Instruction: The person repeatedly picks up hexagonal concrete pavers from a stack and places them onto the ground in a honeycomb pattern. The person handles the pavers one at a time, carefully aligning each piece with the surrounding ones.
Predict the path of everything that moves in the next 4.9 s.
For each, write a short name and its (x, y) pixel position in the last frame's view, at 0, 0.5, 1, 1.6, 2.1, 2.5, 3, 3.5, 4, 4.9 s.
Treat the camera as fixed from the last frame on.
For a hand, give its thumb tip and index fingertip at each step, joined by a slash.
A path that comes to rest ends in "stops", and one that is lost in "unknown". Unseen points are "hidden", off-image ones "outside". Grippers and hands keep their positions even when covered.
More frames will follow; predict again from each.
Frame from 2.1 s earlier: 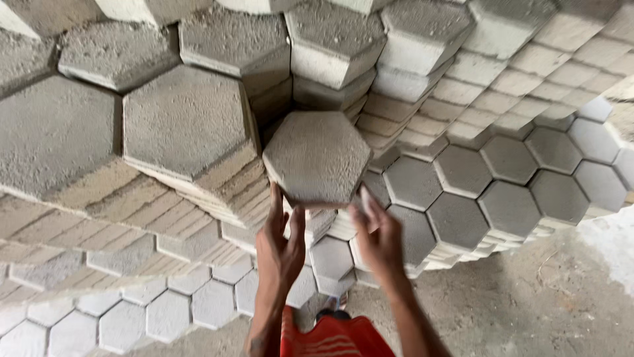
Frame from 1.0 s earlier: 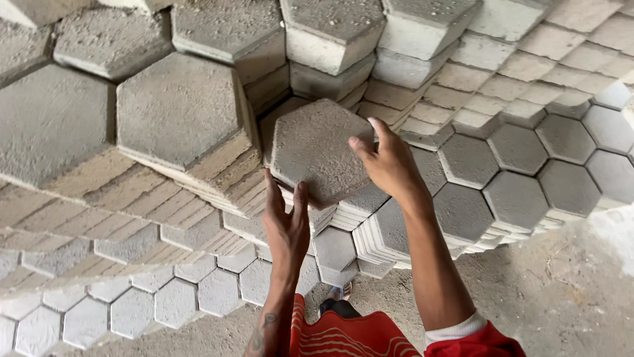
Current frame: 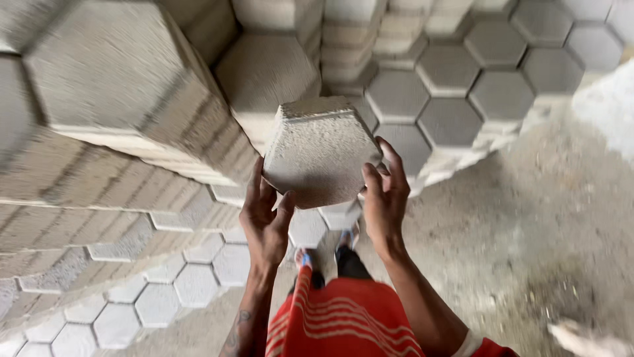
gray hexagonal concrete paver: (321, 159) (341, 253) (336, 217) (334, 209) (336, 200) (335, 192) stops
gray hexagonal concrete paver: (266, 72) (266, 72) (266, 72) (266, 72) (266, 72) (266, 72) (266, 72) (266, 72) (266, 73) (281, 84)
left hand: (291, 196)/(258, 161) (327, 239)/(316, 223) (325, 207)/(320, 196) (325, 202)/(326, 201) (327, 191)/(323, 192) (320, 218)/(319, 219) (294, 204)/(297, 193) (289, 140)/(258, 124) (290, 141)/(253, 121) (289, 136)/(253, 131)
right hand: (372, 169)/(385, 140) (365, 232)/(373, 227) (353, 201)/(360, 197) (348, 199)/(356, 197) (351, 193)/(357, 192) (350, 216)/(351, 219) (333, 210)/(331, 205) (325, 79)/(328, 71) (300, 78)/(308, 62) (292, 49)/(298, 37)

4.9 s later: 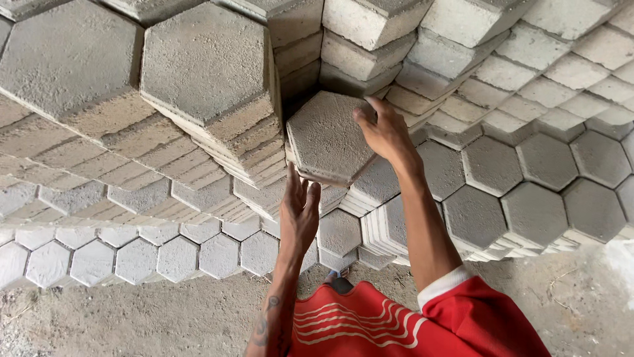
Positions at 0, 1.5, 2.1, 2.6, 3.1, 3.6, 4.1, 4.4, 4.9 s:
gray hexagonal concrete paver: (333, 135) (339, 232) (339, 259) (344, 240) (343, 235) (344, 231) stops
gray hexagonal concrete paver: hidden (323, 129) (323, 129) (323, 129) (323, 129) (323, 129) (323, 129) (323, 129) (320, 152)
left hand: (319, 182)/(291, 163) (312, 250)/(300, 212) (333, 252)/(323, 237) (335, 233)/(326, 221) (329, 229)/(331, 227) (330, 228)/(327, 227) (311, 243)/(312, 241) (283, 253)/(290, 247) (301, 202)/(280, 178)
right hand: (354, 111)/(364, 101) (367, 256)/(385, 242) (355, 257)/(365, 258) (361, 240)/(371, 240) (361, 239)/(363, 238) (364, 235)/(364, 236) (352, 219)/(356, 217) (346, 152)/(356, 141) (325, 195)/(339, 184)

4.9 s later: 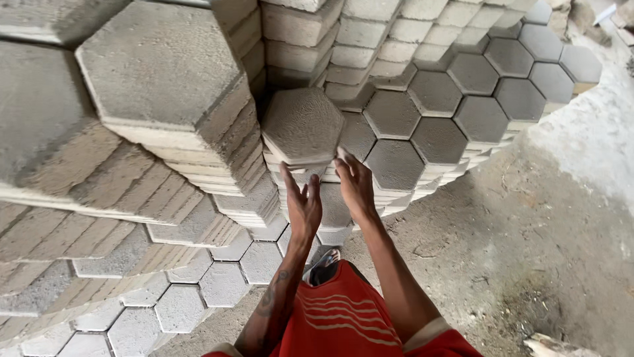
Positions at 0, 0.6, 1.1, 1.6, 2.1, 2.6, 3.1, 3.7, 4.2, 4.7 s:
gray hexagonal concrete paver: (302, 125) (306, 118) (309, 122) (333, 137) (358, 214) (348, 204) (344, 200) (337, 201) stops
gray hexagonal concrete paver: hidden hidden hidden (291, 128) (291, 128) (291, 128) (291, 128) (291, 128) (291, 128) (301, 145)
left hand: (315, 173)/(280, 161) (317, 140)/(277, 141) (324, 142)/(285, 143) (325, 157)/(297, 140) (348, 219)/(326, 208) (339, 207)/(324, 199) (330, 213)/(332, 211) (331, 196)/(325, 200) (309, 184)/(306, 174) (288, 170)/(273, 165)
right hand: (334, 156)/(338, 145) (331, 89)/(329, 77) (336, 96)/(334, 84) (366, 137)/(376, 117) (376, 215)/(382, 209) (365, 200)/(370, 202) (360, 207)/(364, 212) (360, 202)/(369, 204) (326, 118)/(327, 115) (325, 165)/(334, 160)

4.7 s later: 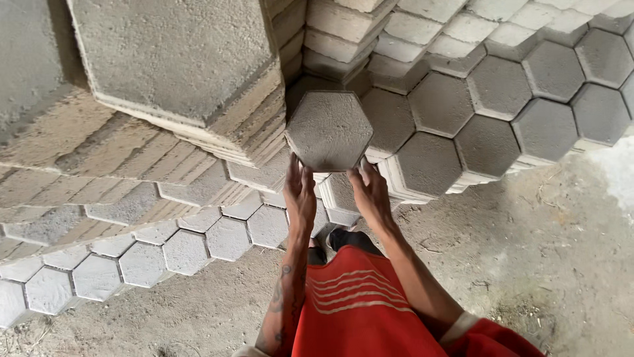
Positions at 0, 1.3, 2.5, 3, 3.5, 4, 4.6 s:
gray hexagonal concrete paver: (329, 130) (345, 152) (373, 196) (373, 182) stops
gray hexagonal concrete paver: hidden (323, 107) (323, 107) (323, 107) (323, 107) (323, 107) (325, 140)
left hand: (308, 164)/(293, 151) (323, 168)/(307, 160) (356, 199)/(353, 198) (355, 185)/(355, 195) (354, 177)/(345, 177) (330, 162)/(327, 158) (303, 176)/(294, 162)
right hand: (352, 169)/(363, 160) (381, 148)/(388, 131) (394, 211)/(394, 212) (390, 193)/(391, 198) (394, 174)/(408, 162) (354, 120)/(365, 106) (321, 167)/(348, 161)

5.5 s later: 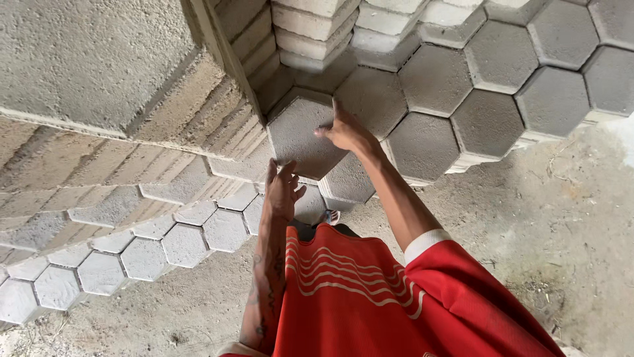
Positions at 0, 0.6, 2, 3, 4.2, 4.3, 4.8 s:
gray hexagonal concrete paver: (308, 137) (325, 168) (363, 168) (352, 173) stops
gray hexagonal concrete paver: (84, 50) (84, 50) (84, 50) (84, 50) (93, 95) (100, 102) (97, 88)
left hand: (296, 160)/(272, 158) (302, 171)/(291, 160) (345, 171)/(342, 167) (260, 184)/(268, 171) outside outside (18, 252)/outside
right hand: (312, 131)/(332, 104) (345, 157)/(364, 155) (385, 179)/(384, 184) (331, 188)/(356, 168) (208, 166)/(222, 130) (186, 123)/(210, 79) (11, 60)/(64, 6)

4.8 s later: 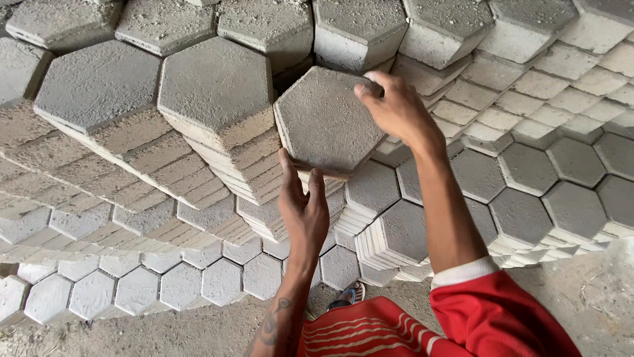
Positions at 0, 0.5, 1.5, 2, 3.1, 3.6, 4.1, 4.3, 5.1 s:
gray hexagonal concrete paver: (329, 119) (335, 137) (341, 288) (336, 295) (344, 249) stops
left hand: (317, 170)/(283, 152) (301, 163)/(275, 139) (325, 282)/(318, 261) (322, 284)/(320, 276) (333, 248)/(333, 250) (339, 248)/(333, 244) (326, 265)/(325, 267) (331, 257)/(332, 257) (299, 192)/(290, 161)
right hand: (360, 94)/(367, 82) (373, 137)/(393, 113) (360, 297)/(373, 293) (352, 294)/(359, 298) (356, 260)/(352, 264) (353, 263)/(351, 263) (353, 293)/(350, 294) (358, 278)/(356, 278) (348, 133)/(367, 124)

